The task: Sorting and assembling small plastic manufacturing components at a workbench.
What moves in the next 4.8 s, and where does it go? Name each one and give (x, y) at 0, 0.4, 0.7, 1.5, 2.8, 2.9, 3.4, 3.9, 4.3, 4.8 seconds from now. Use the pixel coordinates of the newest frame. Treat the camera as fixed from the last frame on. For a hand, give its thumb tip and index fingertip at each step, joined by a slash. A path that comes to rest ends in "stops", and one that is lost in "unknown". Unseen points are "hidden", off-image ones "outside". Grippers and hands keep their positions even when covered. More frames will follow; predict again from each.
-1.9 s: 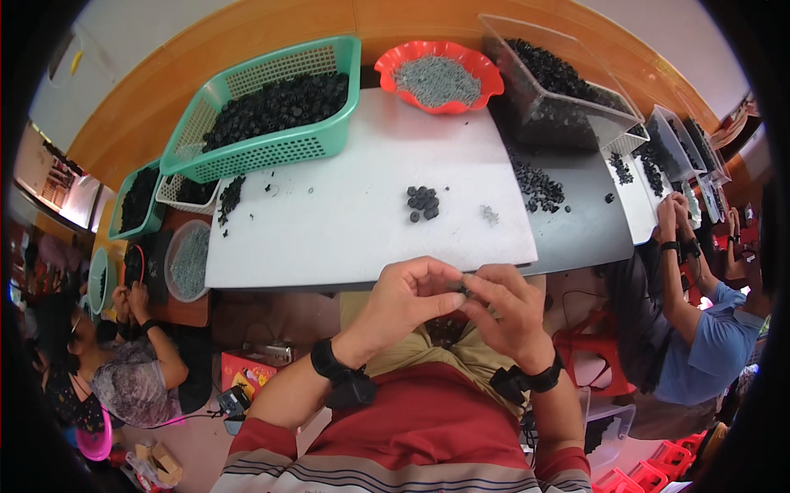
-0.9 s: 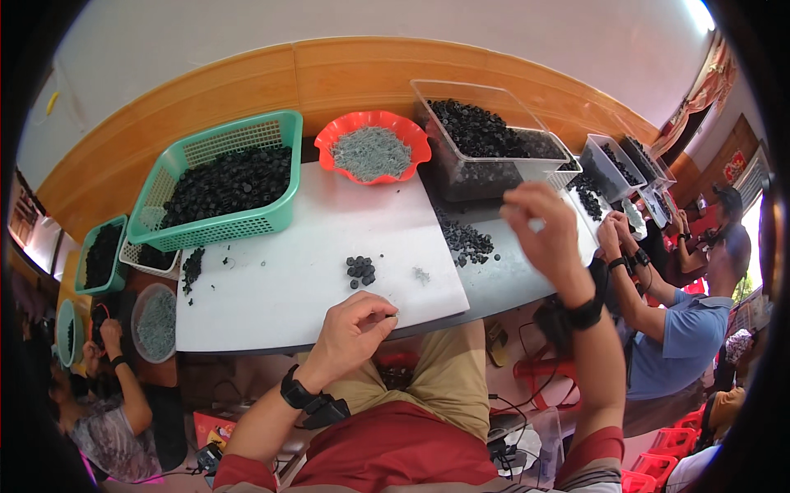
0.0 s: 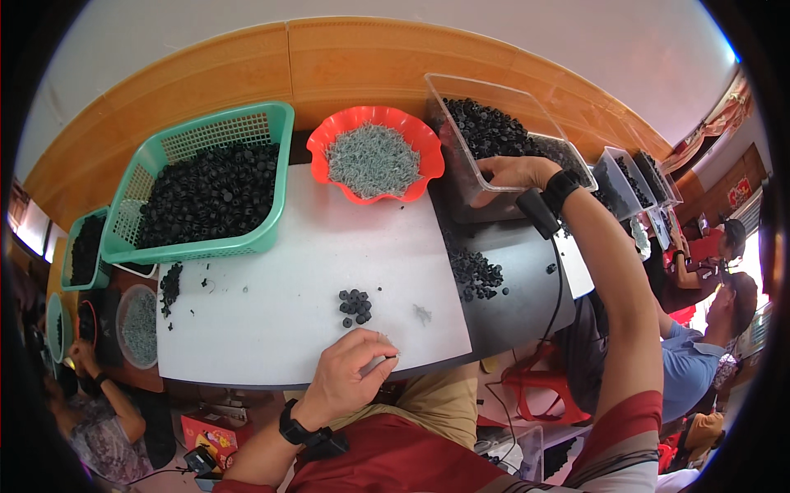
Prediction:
handful of black plastic caps: hidden (486, 168) (490, 160) (529, 127) (290, 298) stops
left hand: (392, 362)/(392, 352) (389, 360)/(389, 352) (390, 359)/(390, 350) (396, 356)/(393, 348) (349, 380)/(344, 372) stops
right hand: (475, 207)/(468, 183) (483, 199)/(475, 185) (486, 178)/(481, 169) (516, 140)/(517, 139) (291, 306)/(297, 297) (284, 311)/(295, 297) (284, 313)/(292, 296) (287, 318)/(288, 298) (290, 318)/(283, 297) (289, 316)/(280, 295)

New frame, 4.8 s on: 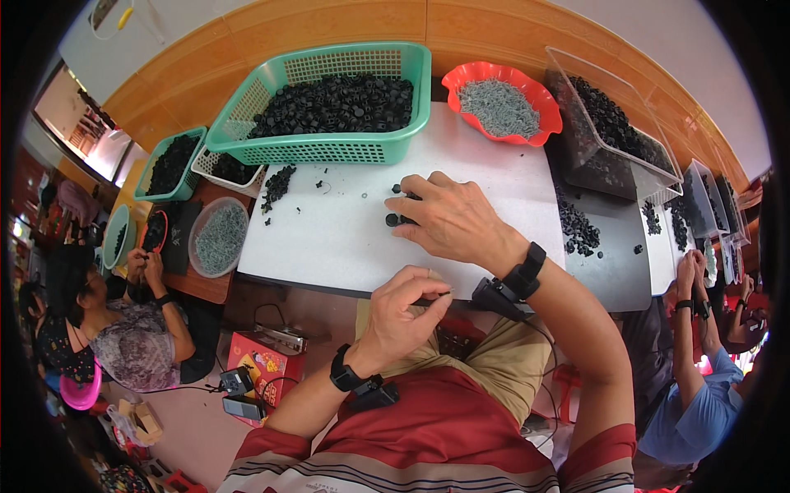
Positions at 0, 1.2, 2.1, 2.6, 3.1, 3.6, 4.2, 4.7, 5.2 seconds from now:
small black plastic insert with spring: hidden (442, 288) (484, 318) (533, 350) (554, 361) (564, 363) (559, 347) stops
left hand: (447, 299)/(445, 289) (442, 294)/(441, 282) (484, 326)/(488, 308) (527, 357)/(531, 341) (542, 359)/(551, 347) (556, 358)/(566, 350) (547, 348)/(553, 337) (499, 314)/(500, 297) (442, 230)/(454, 215)
right hand: (404, 229)/(400, 206) (430, 220)/(422, 199) (521, 350)/(529, 341) (527, 361)/(544, 351) (545, 370)/(567, 359) (555, 369)/(576, 362) (548, 354)/(567, 346) (554, 351)/(569, 340) (551, 353)/(564, 340)

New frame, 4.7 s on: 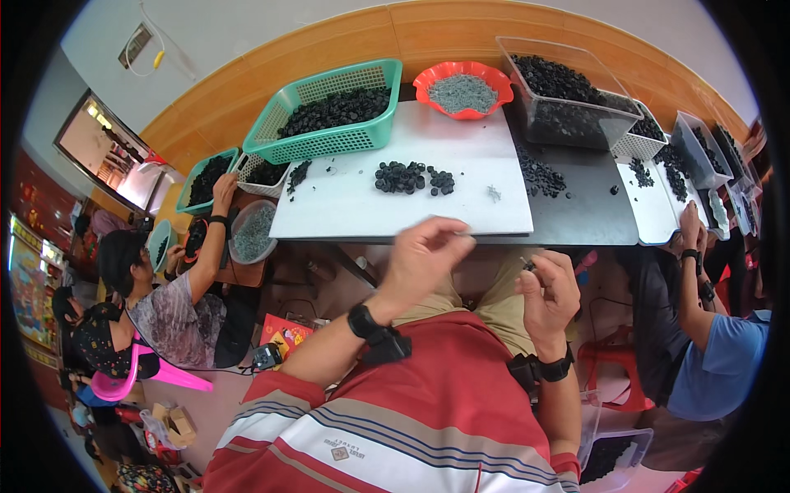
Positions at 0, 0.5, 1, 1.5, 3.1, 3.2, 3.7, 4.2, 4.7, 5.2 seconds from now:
small black plastic insert with spring: (527, 265) (529, 270) (538, 280) (539, 287) (523, 276) (513, 271) (478, 252) (456, 249) (450, 254) (454, 257)
hollow black plastic cap: hidden hidden hidden (427, 214) (436, 228) (437, 230) (438, 238) (438, 244) (444, 252) (450, 255)
left hand: (463, 240)/(462, 227) (418, 189)/(425, 175) (420, 189)/(426, 180) (425, 221)/(427, 207) (433, 236)/(434, 227) (433, 239)/(435, 229) (423, 239)/(430, 227) (424, 243)/(434, 230) (432, 253)/(442, 241) (437, 256)/(446, 246)
right hand: (521, 272)/(532, 259) (522, 277)/(532, 264) (533, 288)/(542, 277) (534, 295)/(542, 282) (517, 286)/(526, 271) (508, 280)/(518, 264) (471, 261)/(479, 243) (454, 258)/(460, 240) (450, 265)/(455, 248) (451, 269)/(460, 250)

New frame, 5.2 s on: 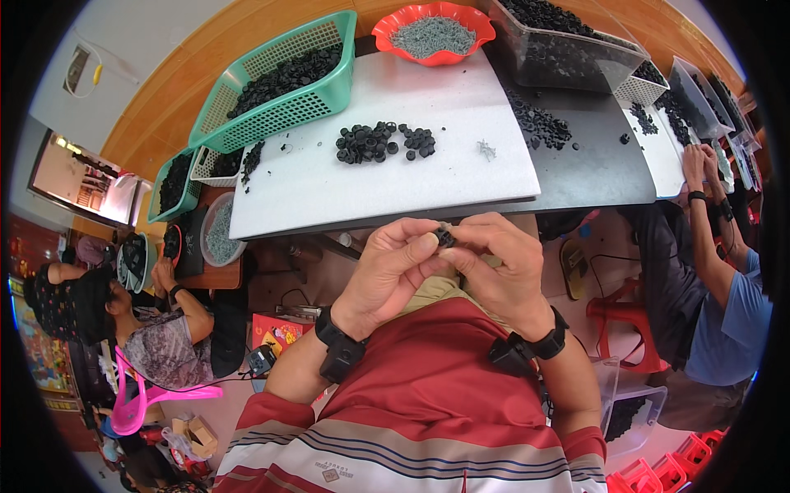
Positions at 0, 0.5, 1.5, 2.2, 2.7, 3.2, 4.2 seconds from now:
small black plastic insert with spring: (447, 239) (454, 242) (476, 255) (475, 261) (467, 267) (456, 261) (434, 183)
hollow black plastic cap: (441, 237) (449, 240) (473, 253) (472, 261) (465, 267) (456, 261) (434, 183)
left hand: (424, 239)/(434, 225) (432, 243)/(444, 228) (461, 260)/(469, 244) (465, 260)/(466, 247) (457, 267)/(457, 252) (438, 261)/(438, 246) (394, 207)/(384, 206)
right hand: (444, 254)/(454, 230) (452, 256)/(463, 236) (474, 262)/(489, 253) (470, 268)/(479, 251) (461, 276)/(464, 258) (452, 274)/(453, 251) (436, 196)/(426, 178)

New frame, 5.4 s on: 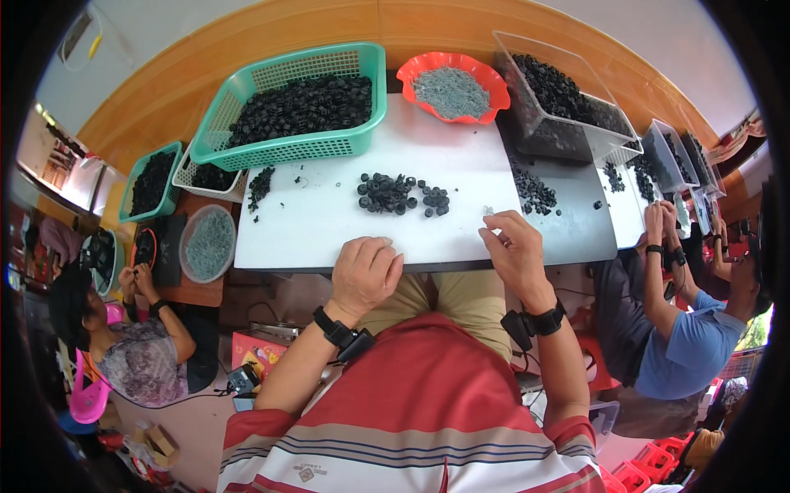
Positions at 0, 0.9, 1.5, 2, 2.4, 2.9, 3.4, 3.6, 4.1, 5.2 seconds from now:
small round black plastic part: (428, 212) (428, 212) (430, 222) (434, 231) (438, 257) (444, 270) (451, 280) (455, 281) hidden hidden
tiny tangled metal springs: hidden hidden hidden hidden hidden hidden (486, 206) (491, 206) (497, 207) (494, 222)
left hand: (396, 256)/(392, 253) (389, 253)/(386, 249) (392, 253)/(388, 249) (400, 254)/(394, 243) (425, 259)/(432, 247) (431, 270)/(433, 261) (439, 282)/(443, 274) (445, 283)/(448, 275) (457, 272)/(460, 263) (491, 225)/(488, 220)
right hand: (485, 233)/(486, 221) (445, 224)/(441, 207) (433, 229)/(435, 219) (434, 238)/(444, 233) (435, 268)/(440, 253) (494, 212)/(495, 199) (491, 210)/(489, 202) (494, 210)/(492, 201) (501, 211)/(498, 203) (498, 227)/(495, 218)

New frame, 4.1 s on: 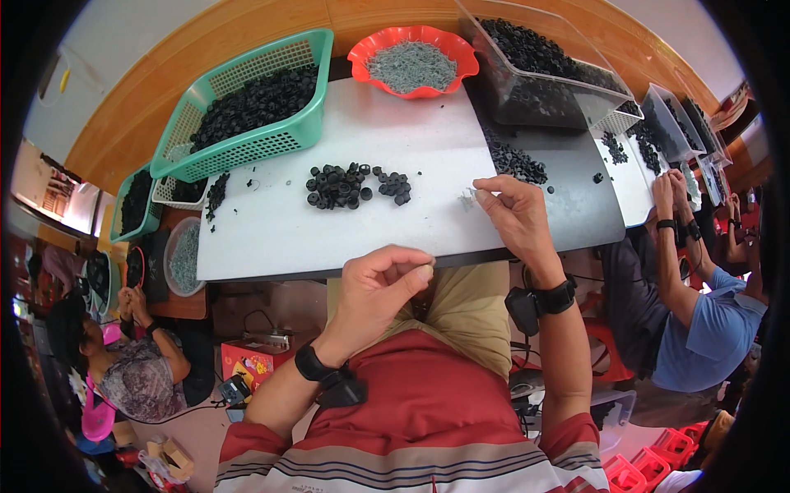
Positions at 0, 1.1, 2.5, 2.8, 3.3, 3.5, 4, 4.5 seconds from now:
tiny tangled metal springs: (474, 191) (467, 209) (485, 222) (488, 222) (494, 217) (485, 210) (490, 207) (494, 217)
left hand: (424, 274)/(427, 262) (463, 213)/(461, 207) (482, 221)/(481, 223) (484, 220)/(483, 221) (477, 211)/(476, 211) (473, 211)/(473, 211) (481, 214)/(476, 216) (492, 222)/(490, 222)
right hand: (479, 195)/(474, 186) (473, 215)/(469, 204) (491, 223)/(489, 223) (492, 225)/(491, 217) (502, 219)/(503, 209) (495, 213)/(495, 203) (499, 213)/(493, 203) (498, 224)/(490, 216)

